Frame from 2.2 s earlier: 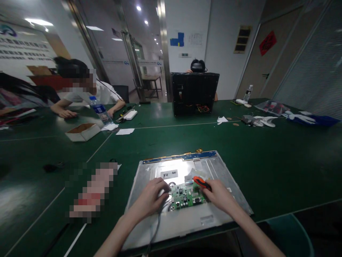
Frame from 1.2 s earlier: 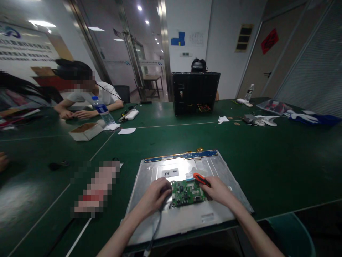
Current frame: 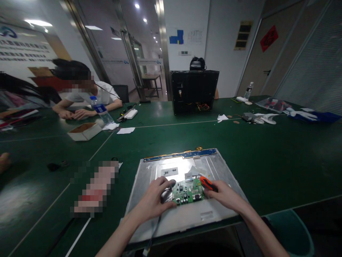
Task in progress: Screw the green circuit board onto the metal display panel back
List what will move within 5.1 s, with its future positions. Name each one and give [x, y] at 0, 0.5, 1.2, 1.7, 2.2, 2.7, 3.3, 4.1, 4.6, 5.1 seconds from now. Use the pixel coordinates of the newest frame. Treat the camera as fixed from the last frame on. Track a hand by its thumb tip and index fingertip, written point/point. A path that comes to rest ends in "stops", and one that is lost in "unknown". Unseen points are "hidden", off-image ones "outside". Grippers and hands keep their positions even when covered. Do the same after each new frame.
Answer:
orange and black screwdriver: [211, 186] [222, 187] [219, 183] [208, 167] [193, 153] [192, 155] [191, 156] [191, 157] stops
left hand: [174, 204]/[175, 184] [170, 191]/[174, 184] [168, 177]/[170, 167] [169, 168]/[169, 166] [166, 168]/[166, 170] [169, 174]/[170, 176] [171, 176]/[173, 178] [174, 176]/[174, 178] stops
right hand: [205, 192]/[207, 196] [216, 174]/[205, 183] [213, 173]/[208, 186] [204, 155]/[197, 170] [190, 143]/[184, 157] [188, 146]/[183, 159] [187, 147]/[183, 159] [187, 148]/[182, 161] stops

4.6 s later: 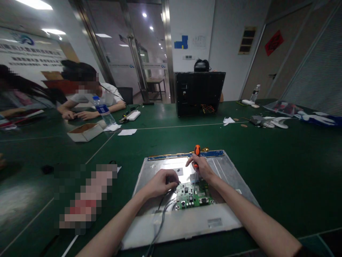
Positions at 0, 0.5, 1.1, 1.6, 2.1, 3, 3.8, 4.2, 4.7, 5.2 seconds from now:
orange and black screwdriver: [196, 163] [197, 165] [198, 163] [202, 159] [184, 156] [188, 161] [189, 157] [185, 160] [183, 162] [182, 163]
right hand: [192, 153]/[187, 168] [192, 154]/[187, 168] [193, 154]/[188, 165] [199, 148]/[196, 152] [178, 162]/[185, 142] [186, 158]/[188, 148] [184, 157]/[190, 150] [179, 165]/[186, 154] [178, 168]/[183, 156] [178, 172]/[183, 152]

